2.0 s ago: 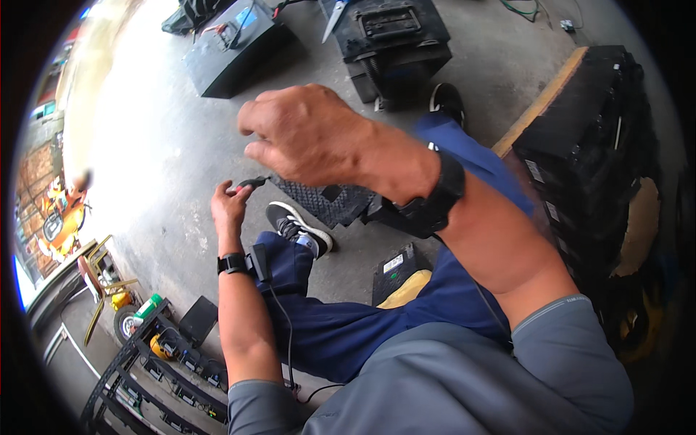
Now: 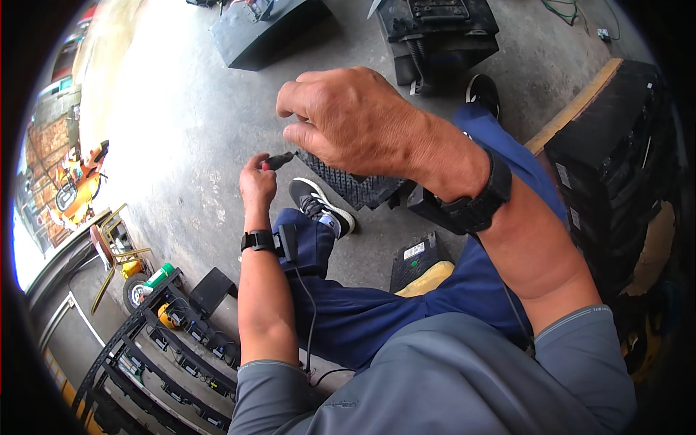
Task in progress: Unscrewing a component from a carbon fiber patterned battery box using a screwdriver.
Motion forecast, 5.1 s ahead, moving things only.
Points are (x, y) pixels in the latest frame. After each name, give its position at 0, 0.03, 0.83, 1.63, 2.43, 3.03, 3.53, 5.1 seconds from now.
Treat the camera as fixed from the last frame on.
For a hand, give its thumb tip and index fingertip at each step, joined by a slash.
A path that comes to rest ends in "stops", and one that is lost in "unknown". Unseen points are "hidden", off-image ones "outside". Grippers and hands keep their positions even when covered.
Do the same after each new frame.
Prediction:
left hand: (275, 164)/(263, 155) (275, 162)/(262, 154) (273, 163)/(263, 154) (278, 162)/(267, 152) (280, 159)/(272, 160) (282, 156)/(269, 150) (278, 163)/(269, 155) (259, 168)/(260, 152)

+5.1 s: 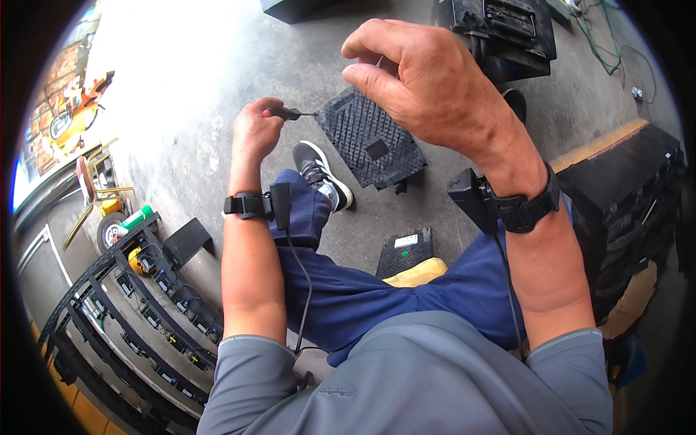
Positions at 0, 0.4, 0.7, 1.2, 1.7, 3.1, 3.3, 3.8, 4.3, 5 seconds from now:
black and red screwdriver: (287, 113) (301, 132) (301, 132) (298, 123) (303, 132) (318, 145) stops
left hand: (272, 121)/(276, 104) (282, 129)/(285, 117) (283, 130)/(286, 118) (279, 127)/(283, 111) (292, 133)/(292, 122) (319, 148)/(302, 145) (319, 153)/(303, 150) (321, 157)/(306, 150) (327, 153)/(307, 150) (328, 148)/(305, 150)
right hand: (351, 67)/(355, 58) (347, 71)/(351, 57) (345, 75)/(349, 57) (352, 69)/(358, 58) (350, 69)/(358, 60) (349, 54)/(351, 42) (345, 60)/(348, 47) stops

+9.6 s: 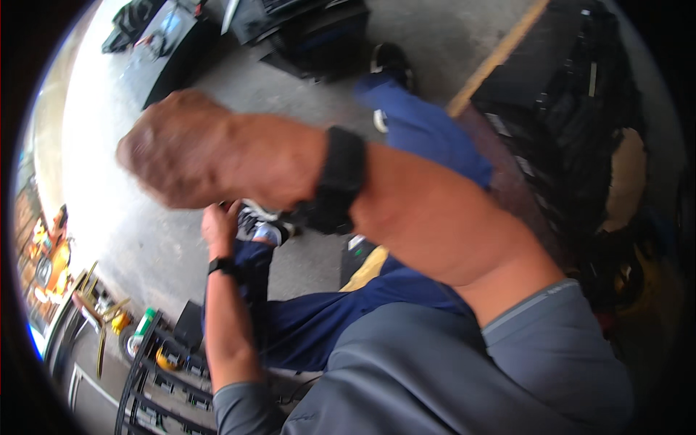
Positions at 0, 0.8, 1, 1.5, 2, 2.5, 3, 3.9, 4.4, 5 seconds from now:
black and red screwdriver: (227, 207) (230, 200) (230, 199) (228, 202) (233, 200) (231, 198) (234, 195) (231, 198) (240, 194) (233, 199)
left hand: (238, 201)/(225, 204) (236, 203)/(224, 206) (231, 197)/(227, 210) (226, 199)/(223, 209) (238, 193)/(236, 200) (242, 196)/(236, 195) (241, 192)/(237, 196) (241, 196)/(237, 193) (245, 198)/(236, 189) (237, 204)/(228, 194)
right hand: (158, 173)/(162, 166) (159, 179)/(162, 171) (152, 172)/(161, 156) (147, 175)/(148, 157) (168, 179)/(165, 164) (172, 167)/(168, 157) (175, 171)/(170, 157) (171, 161)/(167, 146) (174, 158)/(170, 146) (162, 165)/(164, 152)

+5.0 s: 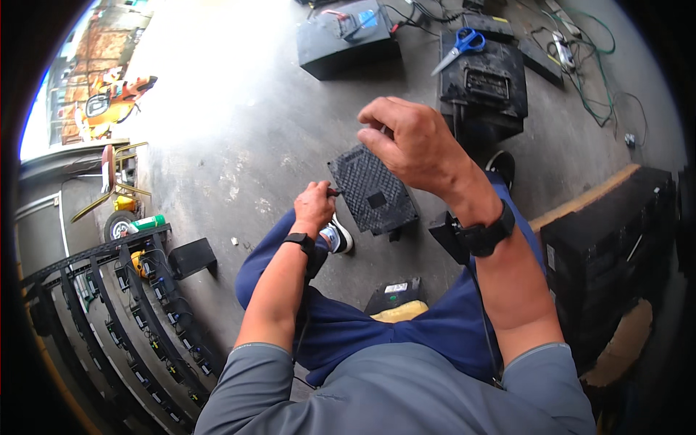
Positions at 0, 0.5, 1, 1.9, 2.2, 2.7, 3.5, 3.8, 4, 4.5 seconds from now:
left hand: (332, 198)/(328, 185) (331, 190)/(323, 182) (327, 192)/(320, 181) (327, 193)/(319, 180) (330, 195)/(324, 185) (324, 189)/(315, 178) (326, 191)/(317, 182) (319, 206)/(320, 175) (316, 202)/(322, 180) (319, 195)/(321, 182)
right hand: (366, 130)/(370, 123) (357, 133)/(360, 121) (354, 129)/(357, 118) (353, 126)/(356, 120) (355, 124)/(357, 117) (351, 124)/(353, 117) (352, 124)/(353, 115) (347, 126)/(352, 116) (348, 131)/(351, 122) (347, 132)/(351, 124)

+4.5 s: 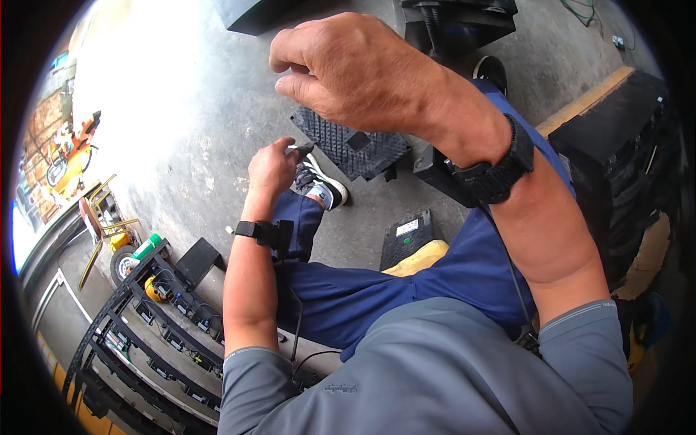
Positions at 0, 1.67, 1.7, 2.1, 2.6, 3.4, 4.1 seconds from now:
right hand: (285, 79)/(288, 66) (283, 86)/(285, 74) stops

